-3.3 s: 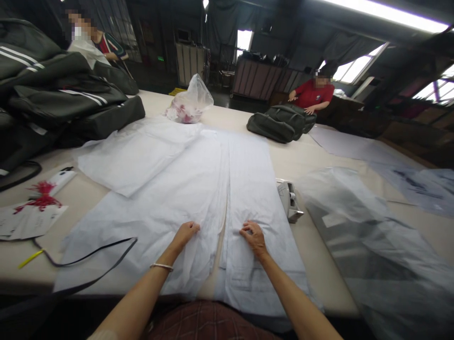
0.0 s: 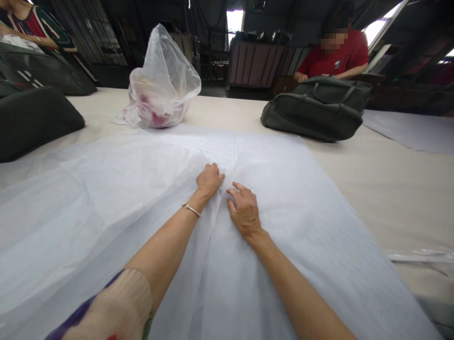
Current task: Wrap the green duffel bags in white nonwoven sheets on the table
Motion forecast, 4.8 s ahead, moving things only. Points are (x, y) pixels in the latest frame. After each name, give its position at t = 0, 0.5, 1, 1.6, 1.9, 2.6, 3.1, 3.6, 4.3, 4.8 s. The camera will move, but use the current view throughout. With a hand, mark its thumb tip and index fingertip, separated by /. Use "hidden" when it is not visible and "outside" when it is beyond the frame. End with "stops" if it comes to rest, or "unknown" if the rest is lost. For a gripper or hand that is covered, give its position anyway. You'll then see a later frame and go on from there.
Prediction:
white nonwoven sheet: (142, 255) (140, 242) (148, 271) (149, 283) (166, 265) (170, 265) (175, 252) (169, 264) stops
left hand: (223, 174)/(218, 172) (213, 144)/(217, 150) (225, 199)/(224, 179) (248, 241)/(244, 215) (262, 225)/(264, 205) (259, 224)/(263, 205) (263, 228)/(263, 205) (260, 226)/(261, 206) (258, 223)/(262, 205) (258, 222)/(261, 203)
right hand: (232, 199)/(227, 190) (215, 195)/(217, 181) (217, 202)/(220, 183) (255, 239)/(255, 218) (257, 230)/(255, 211) (274, 218)/(266, 204) (258, 188)/(265, 177) outside outside unknown

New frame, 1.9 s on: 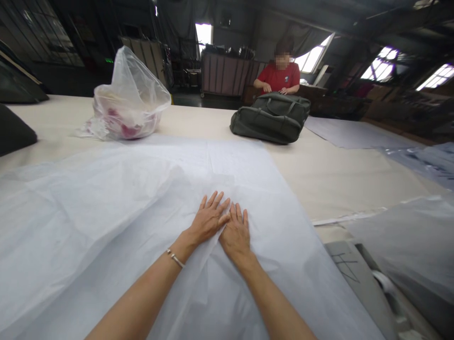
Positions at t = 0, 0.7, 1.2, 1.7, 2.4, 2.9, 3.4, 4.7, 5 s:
white nonwoven sheet: (145, 260) (149, 261) (153, 250) (148, 260) stops
clear tape strip: hidden hidden hidden hidden (414, 326) outside hidden (233, 186) (229, 186)
right hand: (225, 222)/(224, 207) (237, 210)/(232, 200) (227, 188)/(233, 178) (351, 255)/(341, 247) (441, 329)/(425, 330) outside unknown

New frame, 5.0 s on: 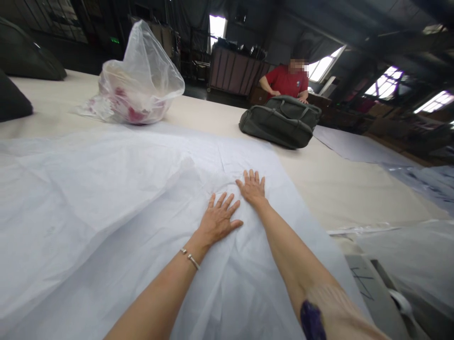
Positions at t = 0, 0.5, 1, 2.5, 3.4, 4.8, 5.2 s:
white nonwoven sheet: (160, 250) (160, 250) (160, 250) hidden outside outside outside
white nonwoven sheet: (266, 255) (266, 255) (266, 255) outside outside stops
clear tape strip: (238, 185) (249, 186) (249, 186) hidden hidden hidden hidden
left hand: (242, 222)/(241, 202) (239, 210)/(236, 190) outside/(181, 327) unknown
right hand: (239, 176)/(247, 166) (250, 251)/(245, 221) unknown

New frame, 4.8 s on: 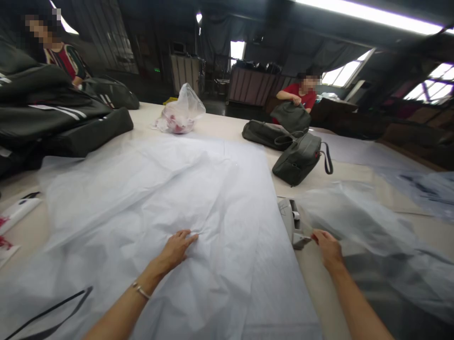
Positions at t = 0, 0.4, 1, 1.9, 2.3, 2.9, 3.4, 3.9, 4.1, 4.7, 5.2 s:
white nonwoven sheet: (152, 236) (152, 236) (152, 236) (152, 236) (152, 236) (152, 236) (152, 236) (148, 230) (144, 231) (145, 237) (139, 239)
white nonwoven sheet: (252, 246) (252, 246) (252, 246) (252, 246) (252, 246) (252, 246) (252, 246) (241, 240) (234, 240) (241, 240) (241, 248)
clear tape strip: (307, 236) (261, 229) (200, 219) (199, 224) (206, 208) (216, 186) (216, 186) (216, 186) hidden hidden hidden
left hand: (180, 257)/(197, 236) (182, 257)/(198, 233) (187, 245)/(199, 235) (187, 251)/(198, 236) (185, 234)/(191, 222) (178, 250)/(184, 236) outside/(171, 305) (138, 338)/(157, 325) (126, 331)/(144, 310) outside outside
right hand: (313, 231)/(313, 234) (311, 260)/(318, 267) (203, 213)/(205, 217) (199, 224)/(203, 211) (206, 215)/(210, 201) (218, 210)/(218, 199) outside/(208, 312) (212, 320)/(211, 324) (181, 324)/(179, 327) outside outside

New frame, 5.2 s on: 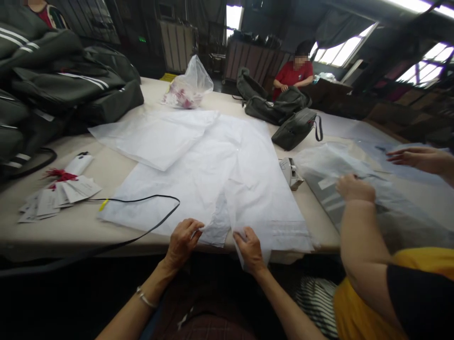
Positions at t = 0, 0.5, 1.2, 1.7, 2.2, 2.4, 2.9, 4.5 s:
left hand: (200, 228)/(203, 227) (201, 238)/(204, 240) (203, 228)/(205, 229) (214, 228)/(217, 212) (210, 237)/(213, 215) (202, 239)/(208, 217) (171, 229)/(176, 220) (192, 238)/(213, 226)
right hand: (235, 234)/(236, 231) (206, 254)/(203, 241) (206, 240)/(212, 243) (204, 254)/(207, 259) (212, 214)/(212, 203) (217, 204)/(218, 193) (222, 200)/(223, 190) (299, 170)/(301, 171)

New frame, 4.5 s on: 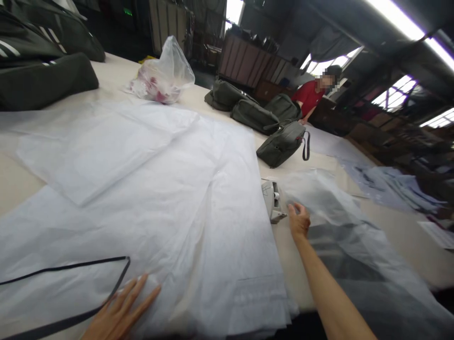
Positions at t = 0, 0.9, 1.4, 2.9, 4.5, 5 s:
clear tape strip: hidden (283, 249) outside (140, 323) hidden hidden
left hand: (115, 320)/(156, 291) (126, 332)/(153, 285) (125, 339)/(149, 290) (127, 333)/(151, 289) (120, 329)/(149, 287) (123, 329)/(146, 288)
right hand: (284, 206)/(285, 205) (280, 241)/(283, 244) outside (141, 329)/(145, 336) unknown

